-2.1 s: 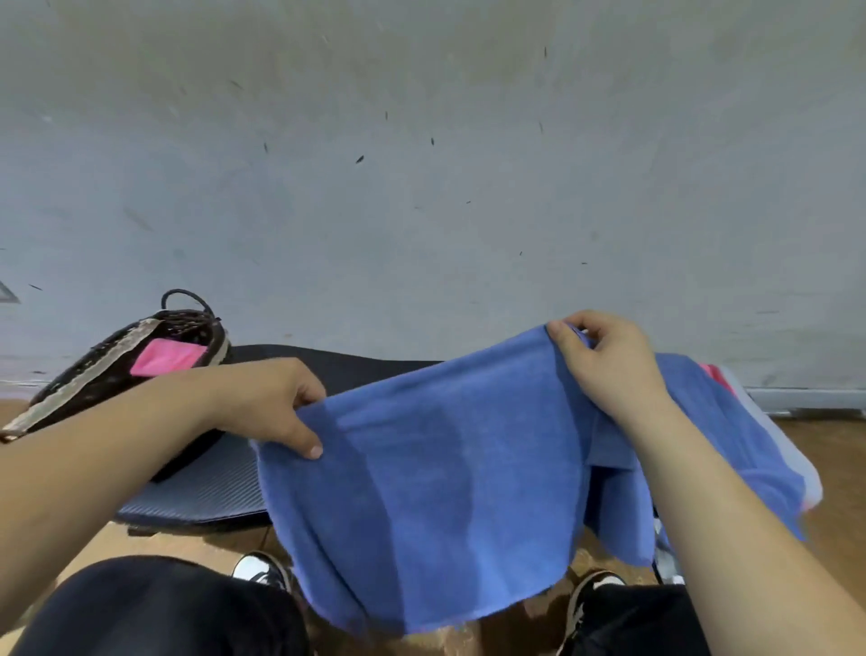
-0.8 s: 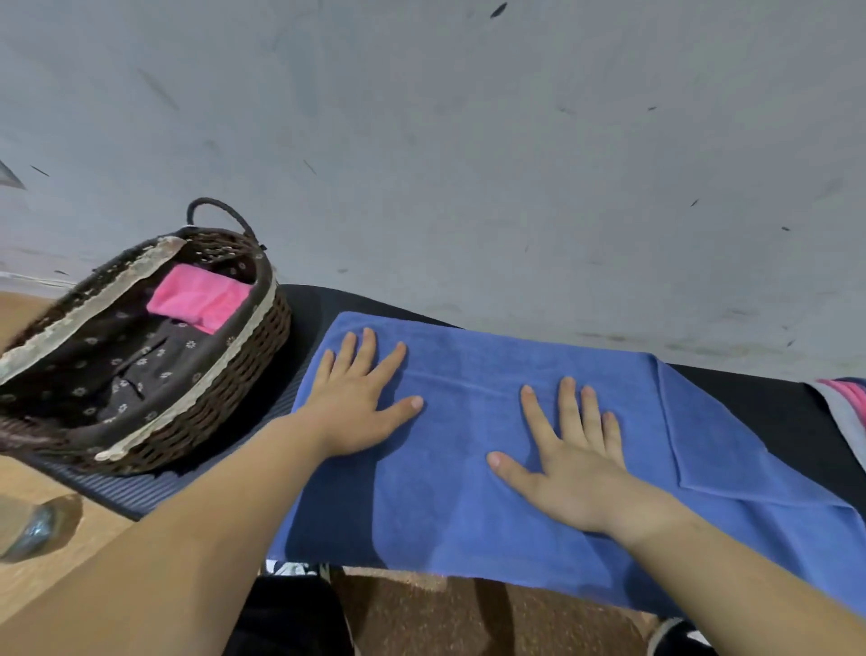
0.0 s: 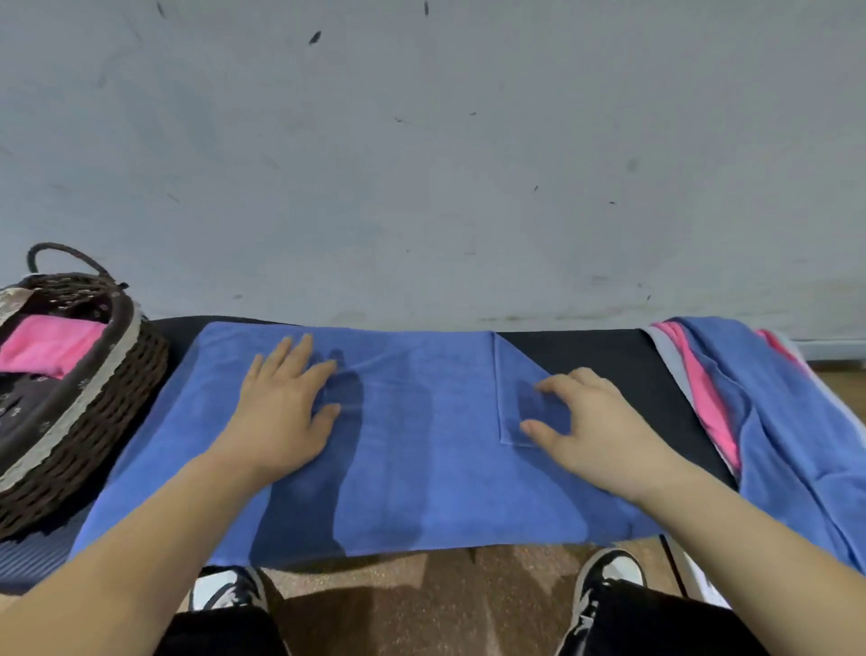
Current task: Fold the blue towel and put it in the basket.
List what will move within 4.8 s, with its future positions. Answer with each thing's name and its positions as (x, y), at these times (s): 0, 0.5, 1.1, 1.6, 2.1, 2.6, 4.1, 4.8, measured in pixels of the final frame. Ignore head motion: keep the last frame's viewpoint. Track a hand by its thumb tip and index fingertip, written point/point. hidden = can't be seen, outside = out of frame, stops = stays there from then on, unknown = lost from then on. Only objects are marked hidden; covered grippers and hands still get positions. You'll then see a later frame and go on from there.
blue towel: (392, 440) (400, 429) (452, 404) (452, 393) (477, 384) (484, 453) (412, 446) (418, 429)
left hand: (341, 401)/(331, 363) (533, 416)/(523, 423) (627, 404)/(614, 356) (652, 384)/(616, 366) (643, 351)/(636, 349) (554, 312)/(550, 289) (324, 457)/(322, 429) (283, 445)/(276, 448)
right hand: (524, 425)/(535, 388) (636, 452)/(647, 459) (653, 409)/(662, 412) (655, 444)/(683, 449) (709, 416)/(727, 423) (637, 381)/(655, 396) (438, 477)/(460, 400) (331, 463)/(345, 402)

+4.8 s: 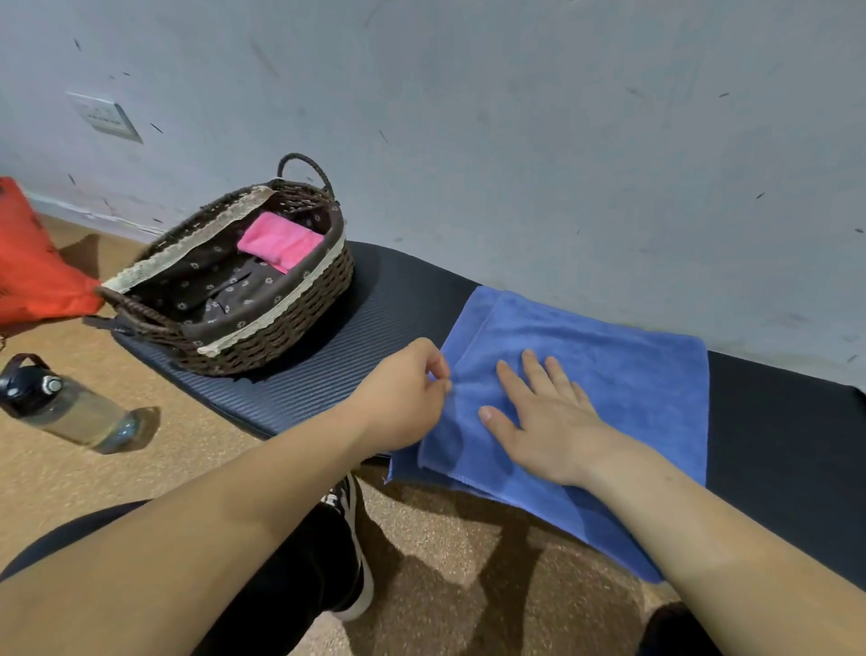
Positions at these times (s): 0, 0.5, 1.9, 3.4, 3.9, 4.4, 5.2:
blue towel: (575, 406) (542, 422) (525, 422) (542, 418) (616, 417) (614, 412) (619, 400)
left hand: (445, 377)/(440, 377) (425, 409)/(418, 380) (405, 410)/(388, 410) (525, 378)/(509, 323) (590, 445)/(590, 380) (541, 485)/(524, 449) (521, 451)/(533, 433)
right hand: (483, 408)/(501, 358) (484, 367)/(492, 354) (465, 332)/(472, 308) (572, 390)/(602, 347) (643, 398)/(683, 363) (603, 515)/(652, 521) (692, 499)/(711, 510)

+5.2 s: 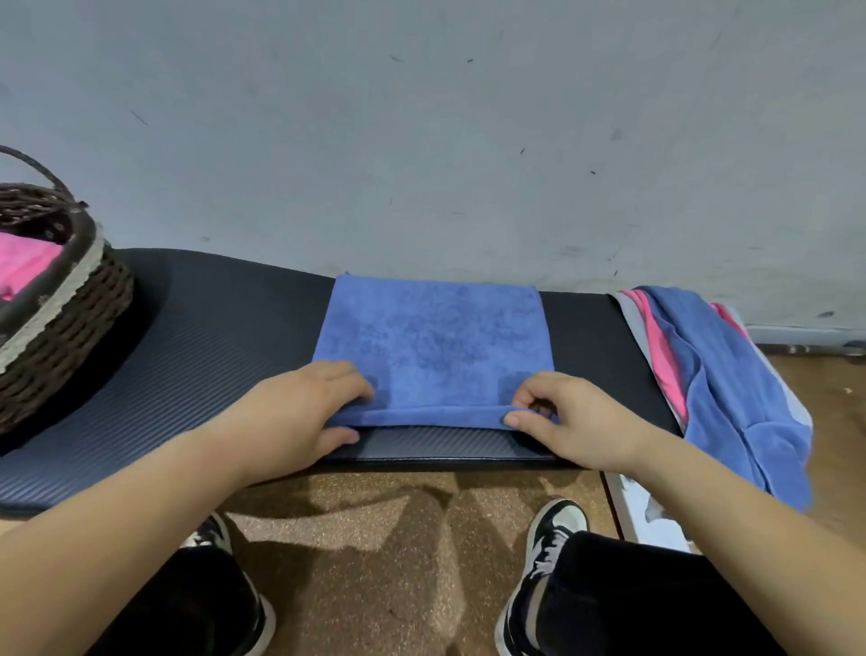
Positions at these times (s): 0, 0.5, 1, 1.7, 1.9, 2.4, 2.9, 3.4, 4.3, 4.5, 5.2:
blue towel: (436, 352) (429, 372) (427, 376) (426, 365) (416, 363) (395, 364) (471, 370) (475, 368) (477, 369) (469, 369) (457, 361)
left hand: (358, 426)/(367, 405) (314, 420)/(316, 423) (310, 334)/(302, 341) (337, 324)/(323, 310) (340, 322)/(317, 326) (320, 290)/(323, 282) (465, 303)/(460, 308) (475, 351)/(479, 339) (465, 368)/(451, 329) (459, 364)/(424, 316) (439, 372)/(444, 327)
right hand: (507, 418)/(522, 421) (541, 412)/(549, 420) (525, 324)/(533, 338) (508, 310)/(513, 321) (478, 313)/(484, 312) (435, 362)/(442, 317) (496, 330)/(505, 356) (481, 350)/(507, 365) (490, 347)/(500, 295) (485, 369)/(487, 324) (451, 401)/(467, 320)

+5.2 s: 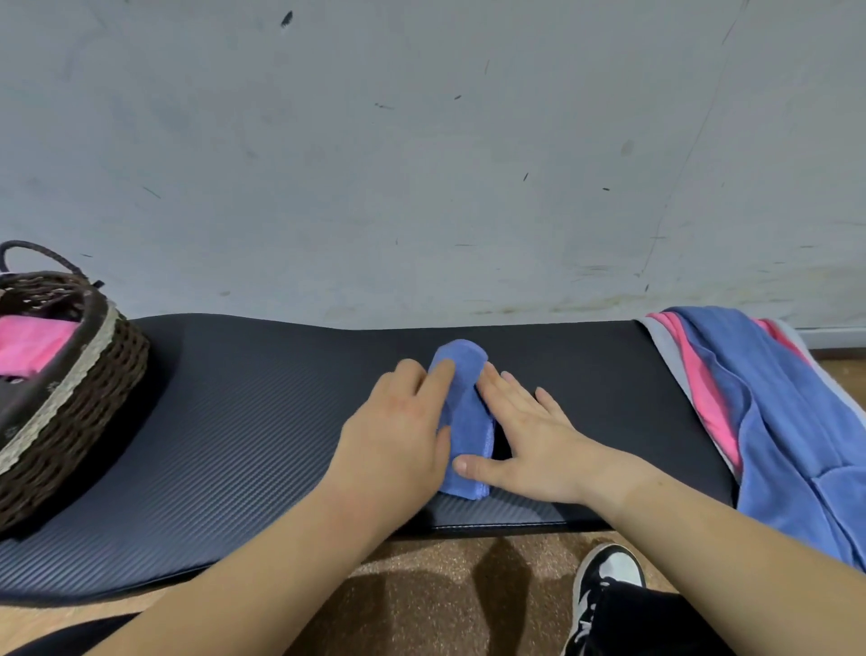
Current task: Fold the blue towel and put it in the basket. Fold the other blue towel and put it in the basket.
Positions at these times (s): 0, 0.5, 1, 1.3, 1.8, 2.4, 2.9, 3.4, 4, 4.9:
blue towel: (463, 417) (479, 406) (480, 418) (482, 420) (484, 415) (307, 444) outside outside outside outside
left hand: (443, 432)/(445, 381) (488, 427)/(481, 432) (497, 438)/(485, 387) (497, 442)/(470, 391) (482, 443)/(489, 375) (282, 488)/(284, 432) outside outside (32, 383)/(47, 378) (252, 375)/(274, 337)
right hand: (458, 461)/(474, 367) (480, 452)/(465, 376) (515, 392)/(494, 364) (498, 365)/(484, 356) (504, 400)/(477, 340) (364, 442)/(356, 401) (17, 372)/(78, 336) outside outside (282, 349)/(291, 354)

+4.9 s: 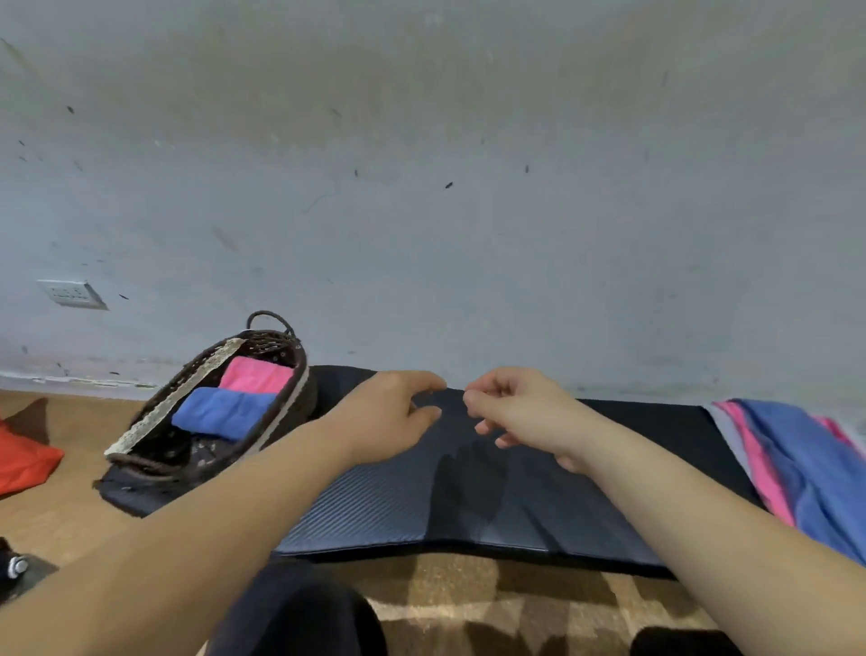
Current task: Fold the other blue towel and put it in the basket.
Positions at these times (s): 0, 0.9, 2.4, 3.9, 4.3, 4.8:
blue towel: (812, 467) outside (644, 491) (483, 478) (482, 473) (488, 466)
left hand: (437, 408)/(445, 387) (703, 497)/(707, 464) (542, 434)/(519, 420) (413, 447)/(392, 416) (413, 446)/(393, 407) (474, 454)/(464, 411)
right hand: (466, 394)/(465, 398) (818, 489)/(831, 497) (705, 366)/(697, 377) (487, 438)/(491, 411) (445, 474)/(461, 424) (498, 462)/(502, 442)

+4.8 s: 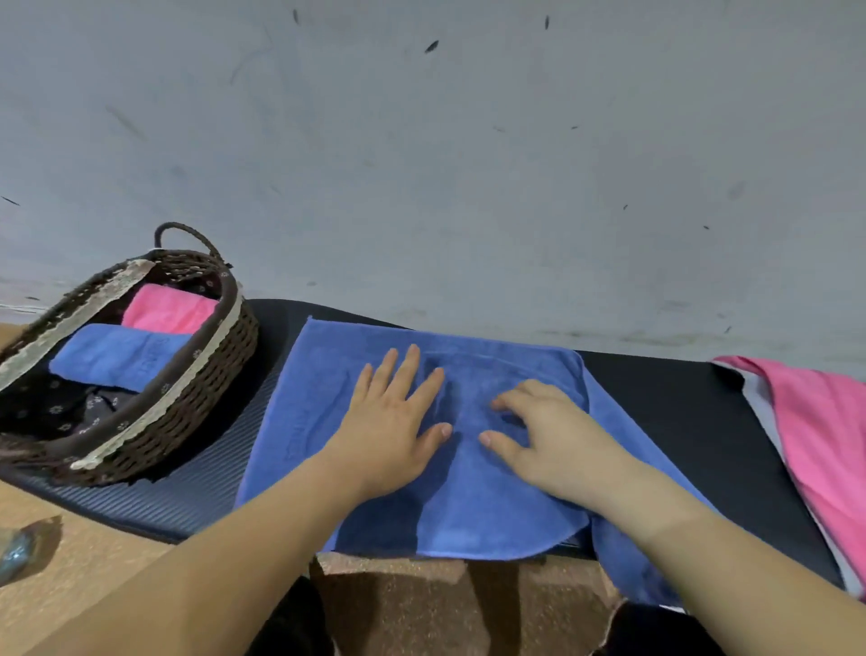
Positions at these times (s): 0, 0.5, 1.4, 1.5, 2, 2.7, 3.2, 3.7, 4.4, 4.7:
blue towel: (467, 446) (478, 434) (544, 420) (543, 418) (541, 443) (513, 454) (534, 467) (493, 445) (520, 456) (579, 455)
left hand: (449, 423)/(440, 365) (621, 476)/(622, 468) (735, 464)/(717, 402) (742, 458)/(725, 396) (696, 482)/(673, 436) (659, 527)/(635, 454) (766, 506)/(761, 514) (746, 475)/(713, 499) (779, 521)/(757, 536) outside
right hand: (480, 435)/(486, 406) (685, 519)/(709, 509) (753, 489)/(751, 468) (750, 496)/(749, 462) (760, 525)/(825, 537) (811, 528)/(806, 516) (807, 456)/(811, 453) (721, 357)/(758, 374) (784, 394)/(797, 389) outside

